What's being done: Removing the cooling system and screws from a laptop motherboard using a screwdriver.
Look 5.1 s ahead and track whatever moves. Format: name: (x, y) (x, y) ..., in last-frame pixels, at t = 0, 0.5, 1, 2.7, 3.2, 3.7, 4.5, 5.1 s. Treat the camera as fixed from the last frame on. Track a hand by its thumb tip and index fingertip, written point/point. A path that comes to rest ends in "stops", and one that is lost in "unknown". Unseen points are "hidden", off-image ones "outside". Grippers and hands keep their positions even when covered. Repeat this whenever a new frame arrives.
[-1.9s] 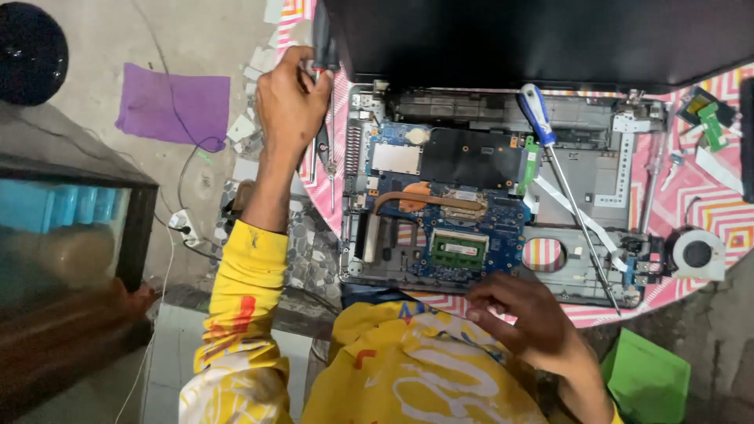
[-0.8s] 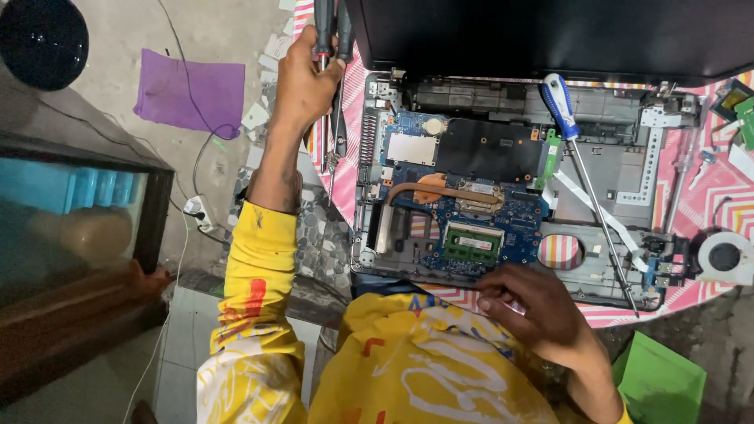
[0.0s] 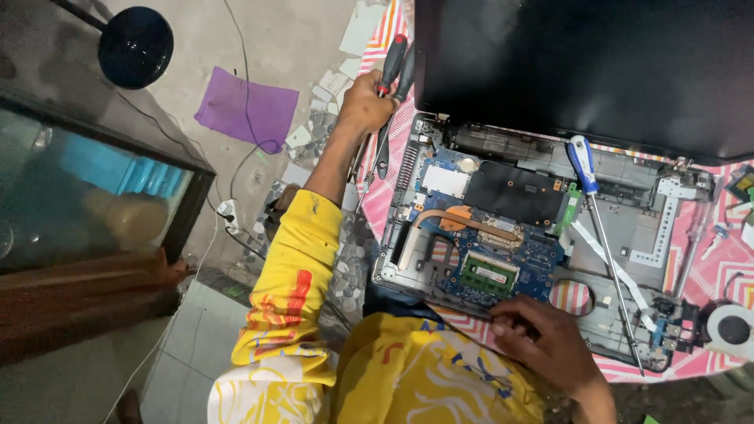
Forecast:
black and red handled screwdriver: (383, 90) (395, 86) (407, 84) hidden hidden hidden hidden hidden
clear-handled screwdriver: (692, 247) (692, 247) (692, 247) (692, 247) (683, 253) (639, 288) (552, 356) (523, 350)
blue laptop motherboard with copper heat pipe: (488, 217) (488, 217) (488, 217) (488, 217) (488, 217) (488, 217) (480, 237) (480, 238)
left hand: (391, 103)/(393, 96) (390, 101)/(390, 81) (414, 115)/(418, 102) unknown
right hand: (498, 334)/(494, 320) (497, 331)/(495, 319) (505, 327)/(502, 320) (601, 360)/(603, 346) (679, 268)/(687, 278) unknown

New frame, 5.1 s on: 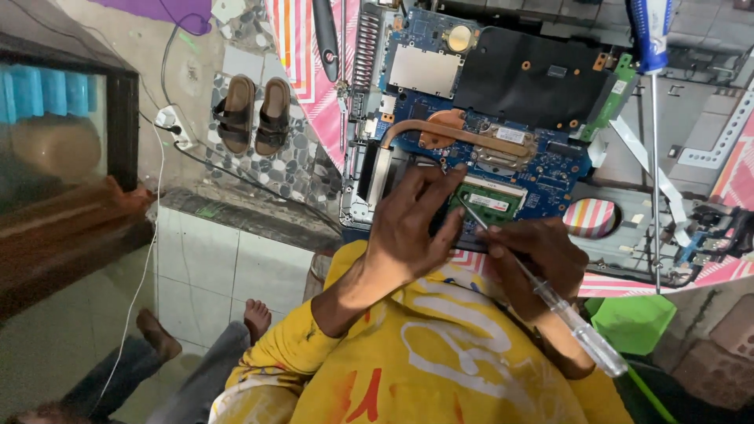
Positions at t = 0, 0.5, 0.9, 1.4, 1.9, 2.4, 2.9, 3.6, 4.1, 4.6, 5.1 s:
clear-handled screwdriver: (543, 290) (558, 286) (572, 284) (636, 242) (639, 237) (665, 248) (661, 230) (671, 224) (666, 234) (661, 234) (658, 224)
left hand: (458, 205)/(466, 171) (454, 210)/(469, 184) (460, 215)/(462, 177) (464, 218)/(464, 170) (465, 214)/(467, 180) (460, 216)/(472, 190) (463, 220)/(479, 195) (458, 218)/(478, 188) (450, 204)/(474, 183) (450, 205)/(472, 183) (451, 201)/(475, 178)
right hand: (492, 244)/(486, 238) (497, 244)/(496, 233) (504, 236)/(506, 218) (546, 217)/(549, 215) (549, 213)/(550, 211) (574, 217)/(572, 218) (565, 204)/(547, 217) (579, 199)/(555, 211) (568, 204)/(551, 209) (571, 204)/(550, 208) (569, 196)/(550, 206)

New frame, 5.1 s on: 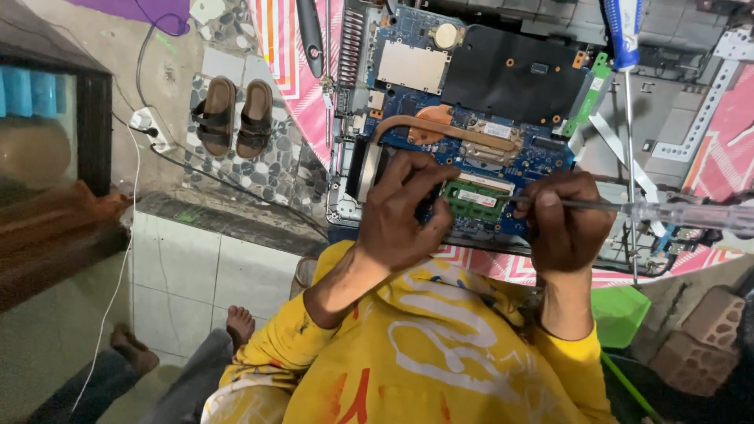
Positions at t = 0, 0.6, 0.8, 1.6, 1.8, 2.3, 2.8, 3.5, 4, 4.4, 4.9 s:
clear-handled screwdriver: (636, 211) (636, 248) (644, 259) (626, 264) (587, 246) (562, 241) (585, 219) (613, 254) (630, 221) (630, 243) (628, 252)
blue laptop motherboard with copper heat pipe: (481, 127) (478, 126) (479, 130) (482, 129) (480, 127) (480, 125) (481, 126) (481, 128) (475, 127) (479, 111) (470, 122)
left hand: (438, 197)/(461, 173) (439, 193)/(449, 162) (439, 192)/(448, 164) (434, 186)/(454, 175) (425, 186)/(452, 175) (426, 188)/(454, 174) (427, 188)/(453, 175) (434, 191)/(454, 174) (450, 196)/(455, 169) (440, 191)/(461, 170) (442, 191)/(461, 185)
right hand: (552, 188)/(533, 199) (549, 211)/(550, 214) (553, 220)/(551, 222) (525, 220)/(529, 226) (486, 211)/(484, 214) (468, 205)/(461, 211) (491, 202)/(481, 209) (532, 204)/(516, 208) (530, 189)/(513, 204) (535, 212)/(530, 212) (536, 208)/(526, 216)

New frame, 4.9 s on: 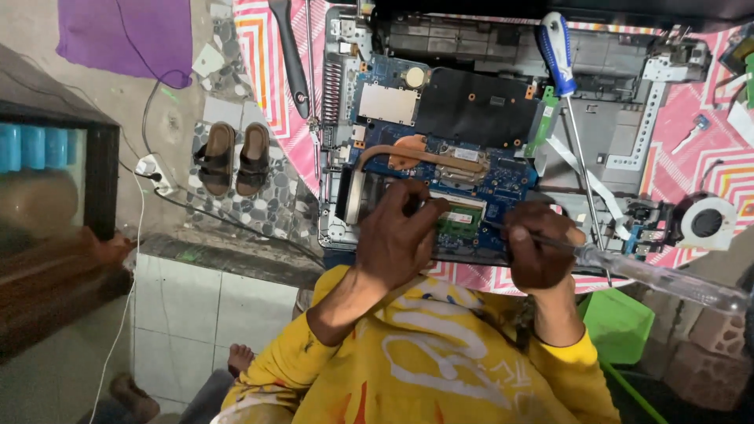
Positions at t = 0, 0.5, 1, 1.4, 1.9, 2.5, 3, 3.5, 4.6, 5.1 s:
clear-handled screwdriver: (601, 259) (603, 267) (602, 233) (605, 273) (606, 284) (600, 210) (606, 269) (591, 213) (610, 247) (592, 284)
left hand: (431, 212)/(448, 206) (428, 213)/(444, 205) (427, 216)/(443, 206) (429, 219)/(445, 204) (428, 213)/(444, 203) (426, 214)/(443, 204) (424, 215)/(446, 207) (427, 216)/(445, 205) (431, 234)/(445, 211) (430, 232)/(444, 205)
right hand: (516, 224)/(509, 232) (516, 231)/(513, 241) (518, 220)/(508, 237) (521, 235)/(514, 245) (515, 241)/(507, 246) (512, 220)/(503, 232) (527, 237)/(514, 240) (502, 220)/(492, 232) (524, 215)/(515, 220) (509, 231)/(505, 231)

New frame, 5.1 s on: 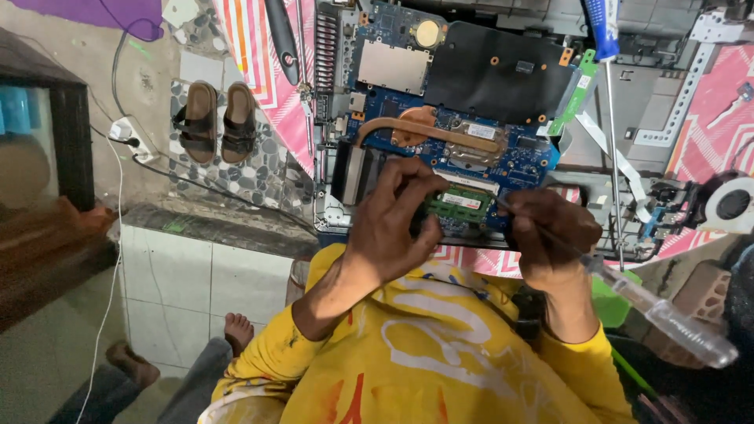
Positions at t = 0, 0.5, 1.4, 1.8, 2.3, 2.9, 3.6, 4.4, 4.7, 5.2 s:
clear-handled screwdriver: (607, 274) (639, 224) (575, 272) (637, 279) (624, 288) (602, 298) (586, 300) (637, 244) (637, 243) (570, 254)
left hand: (431, 215)/(448, 187) (430, 216)/(443, 187) (427, 208)/(443, 171) (443, 222)/(453, 195) (458, 215)/(463, 197) (471, 210)/(457, 194) (480, 216)/(457, 193) (509, 408)/(534, 376) outside/(522, 405) (404, 178)/(400, 144)
right hand: (517, 214)/(513, 214) (550, 193)/(537, 200) (499, 216)/(487, 208) (552, 245)/(545, 238) (547, 241)/(527, 233) (527, 233)/(514, 229) (516, 230)/(508, 225) (565, 201)/(551, 200) (566, 199)/(557, 195) (481, 209)/(470, 204)

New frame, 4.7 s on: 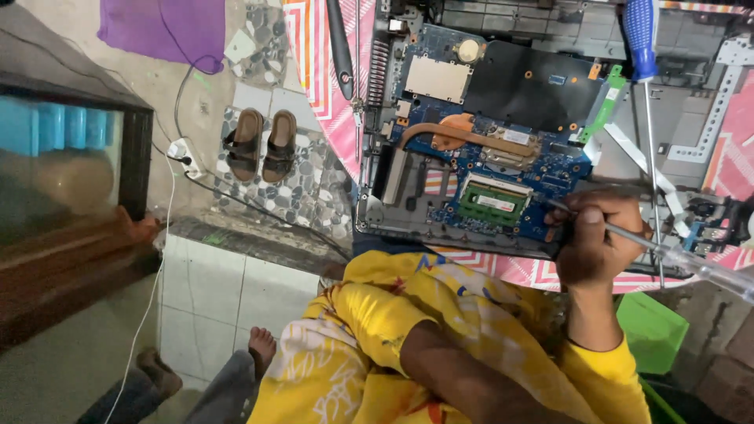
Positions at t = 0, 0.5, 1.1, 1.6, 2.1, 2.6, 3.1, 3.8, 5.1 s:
clear-handled screwdriver: (666, 252) (596, 252) (595, 233) (620, 325) (636, 304) (639, 275) (638, 300) (623, 278) (640, 179)
left hand: (541, 398)/(548, 375) (438, 176)/(436, 145) (443, 151)/(448, 131) (465, 175)/(471, 128) (508, 199)/(520, 127) (505, 192)/(521, 131) (501, 180)/(521, 124) (490, 176)/(503, 132) (492, 178)/(500, 134)
right hand: (593, 208)/(584, 205) (509, 209)/(499, 205) (506, 208)/(492, 206) (549, 266)/(538, 259) (556, 251)/(544, 245) (569, 244)/(554, 238) (566, 258)/(551, 244) (543, 224)/(534, 216) (557, 182)/(540, 196)

